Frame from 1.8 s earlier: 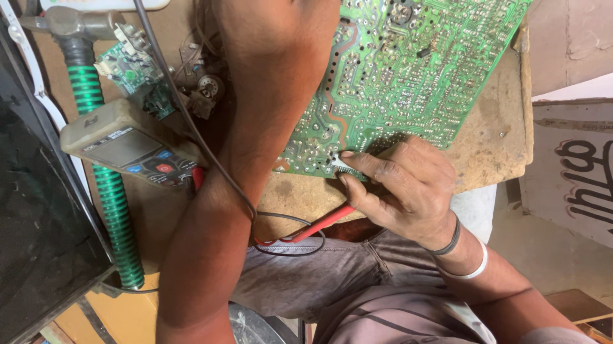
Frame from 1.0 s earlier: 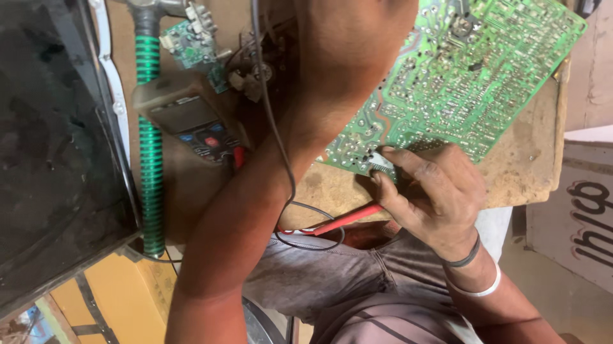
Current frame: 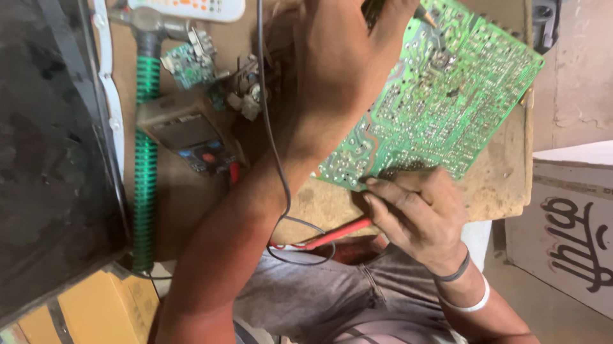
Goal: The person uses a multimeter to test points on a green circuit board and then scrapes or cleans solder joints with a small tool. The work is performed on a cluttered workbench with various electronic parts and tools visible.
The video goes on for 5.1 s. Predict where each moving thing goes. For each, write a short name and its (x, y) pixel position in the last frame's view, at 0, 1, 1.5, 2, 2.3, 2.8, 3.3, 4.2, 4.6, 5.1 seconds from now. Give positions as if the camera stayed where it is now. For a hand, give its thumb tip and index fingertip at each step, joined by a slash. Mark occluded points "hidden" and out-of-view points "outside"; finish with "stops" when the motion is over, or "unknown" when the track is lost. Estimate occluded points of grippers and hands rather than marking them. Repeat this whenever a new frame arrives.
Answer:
small grey metal scraper blade: (374, 186) (380, 184) (387, 182) (388, 186) (387, 188) (390, 187) (402, 189) (424, 176) (543, 136) (498, 137)
black multimeter probe: (420, 11) outside outside outside outside outside outside outside outside outside
left hand: outside/(385, 1) outside outside outside outside outside outside outside outside outside
right hand: (371, 196)/(380, 180) (383, 190)/(390, 174) (390, 190)/(396, 174) (389, 193)/(396, 178) (390, 194)/(397, 178) (394, 194)/(400, 176) (420, 193)/(419, 180) (420, 183)/(438, 165) (532, 142)/(549, 131) (489, 145)/(509, 126)

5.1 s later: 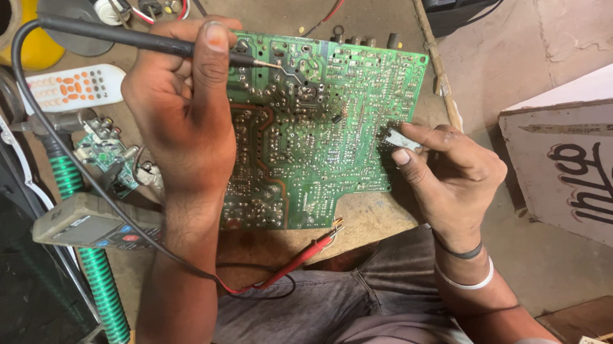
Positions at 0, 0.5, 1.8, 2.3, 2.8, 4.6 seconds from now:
small grey metal scraper blade: (402, 141) (377, 156) (406, 147) (379, 171) (365, 178) (346, 208)
black multimeter probe: (165, 45) (179, 42) (242, 54) hidden hidden hidden
left hand: (215, 31)/(229, 45) (210, 38)/(219, 59) (221, 37)/(204, 101) (217, 37)/(195, 101) (216, 49)/(203, 99) unknown
right hand: (396, 152)/(410, 128) (379, 160)/(388, 136) (402, 147)/(414, 136) (377, 174)/(389, 153) (365, 183)/(373, 164) (343, 211)/(354, 198)

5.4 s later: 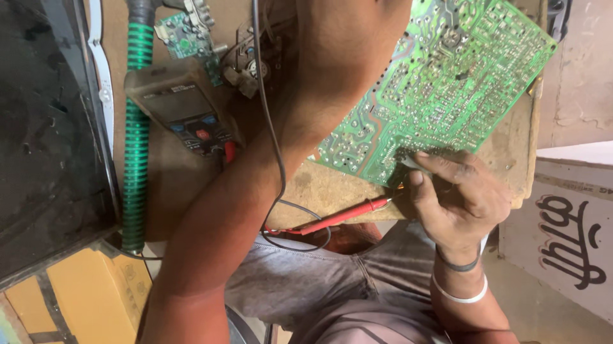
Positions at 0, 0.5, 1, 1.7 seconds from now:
small grey metal scraper blade: (415, 165) (420, 170) (420, 169) (372, 165)
black multimeter probe: hidden (446, 3) outside outside
right hand: (420, 169)/(430, 157) (419, 176)/(434, 164) (420, 175)/(435, 163) (374, 176)/(386, 156)

